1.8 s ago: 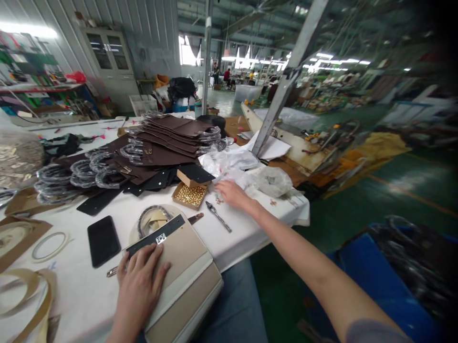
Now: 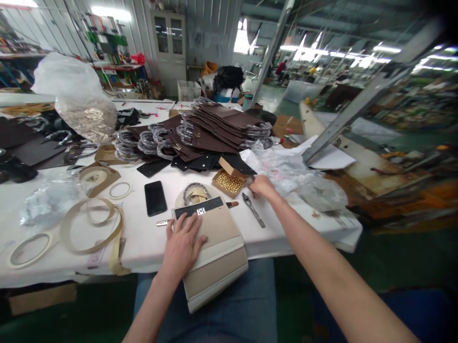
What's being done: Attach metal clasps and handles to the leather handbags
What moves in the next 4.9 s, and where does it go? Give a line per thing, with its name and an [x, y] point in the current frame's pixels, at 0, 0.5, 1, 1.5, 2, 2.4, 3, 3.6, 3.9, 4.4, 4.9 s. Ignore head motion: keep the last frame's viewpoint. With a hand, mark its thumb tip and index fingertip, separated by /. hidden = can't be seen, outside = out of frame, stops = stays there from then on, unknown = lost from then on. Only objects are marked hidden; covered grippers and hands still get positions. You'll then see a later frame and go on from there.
left hand: [204, 235]/[205, 217] [200, 238]/[202, 219] [178, 220]/[178, 212] [181, 217]/[179, 215] [179, 217]/[178, 220] [180, 217]/[173, 225] [178, 219]/[172, 226] stops

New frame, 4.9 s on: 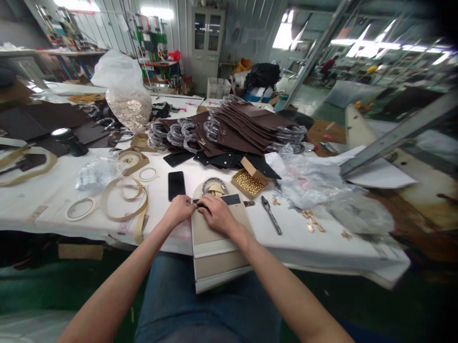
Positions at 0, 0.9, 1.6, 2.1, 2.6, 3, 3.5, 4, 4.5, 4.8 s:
left hand: [194, 207]/[190, 211] [194, 206]/[190, 211] [193, 206]/[190, 211] [193, 207]/[190, 211] [193, 207]/[189, 211] [194, 206]/[190, 211] [194, 207]/[195, 203] stops

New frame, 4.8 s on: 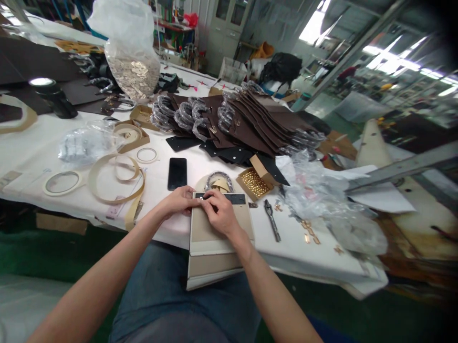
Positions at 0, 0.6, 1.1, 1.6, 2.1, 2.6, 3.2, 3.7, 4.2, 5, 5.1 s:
beige leather handbag: [218, 238] [221, 240] [221, 236] [216, 238] [211, 236] [207, 231] [206, 231] [209, 232] stops
dark metal hand tool: [272, 220] [281, 218] [287, 216] [231, 197] [213, 193] [208, 192] [203, 191] [207, 191] stops
left hand: [207, 202]/[198, 196] [206, 204]/[200, 199] [202, 204]/[198, 199] [203, 205]/[198, 198] [201, 205]/[197, 200] [201, 204]/[196, 201] [201, 204]/[193, 201] [197, 205]/[194, 201] [199, 205]/[195, 201] [202, 205]/[193, 199] [203, 205]/[194, 200]
right hand: [205, 202]/[204, 209] [266, 201]/[269, 197] [283, 203]/[287, 205] [236, 173]/[234, 191] [209, 170]/[211, 191] [203, 170]/[208, 190] [193, 171]/[200, 189] [199, 170]/[203, 190] [205, 163]/[209, 184] [203, 172]/[204, 193] unknown

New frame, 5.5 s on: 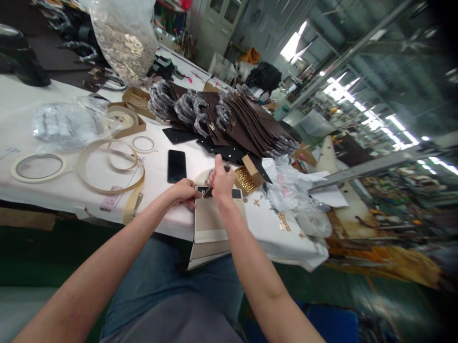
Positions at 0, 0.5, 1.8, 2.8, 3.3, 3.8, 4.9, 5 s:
beige leather handbag: [214, 225] [214, 223] [218, 224] [225, 227] [226, 225] [226, 226] stops
dark metal hand tool: [215, 182] [208, 172] [218, 184] [260, 208] [267, 220] [267, 220] hidden hidden
small metal clasp: hidden hidden [207, 190] [212, 194] [215, 195] [213, 195] hidden hidden
small metal clasp: hidden hidden hidden hidden hidden [277, 196] [252, 194] [248, 195]
left hand: [204, 197]/[197, 193] [204, 196]/[200, 194] [205, 195]/[199, 191] [216, 194]/[204, 194] [218, 194]/[208, 186] [242, 201]/[240, 190] [238, 198]/[237, 190] [238, 198]/[237, 190]
right hand: [219, 154]/[218, 174] [201, 146]/[208, 160] [216, 161]/[215, 181] [267, 198]/[264, 198] [246, 196]/[248, 195] [275, 196]/[274, 194] [253, 199]/[247, 196] [249, 202]/[245, 198]

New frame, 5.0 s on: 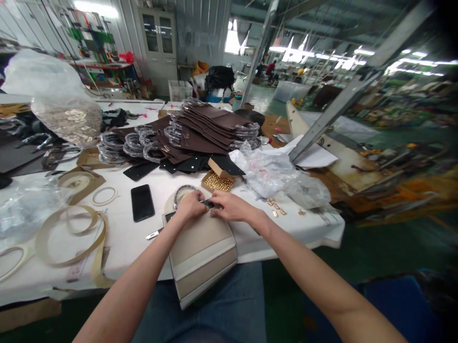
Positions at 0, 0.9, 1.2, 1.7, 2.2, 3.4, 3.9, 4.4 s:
right hand: [213, 210]/[208, 207] [214, 210]/[210, 207] [215, 209]/[211, 207] [215, 209]/[213, 207] [220, 202]/[214, 201] [214, 208]/[212, 206] stops

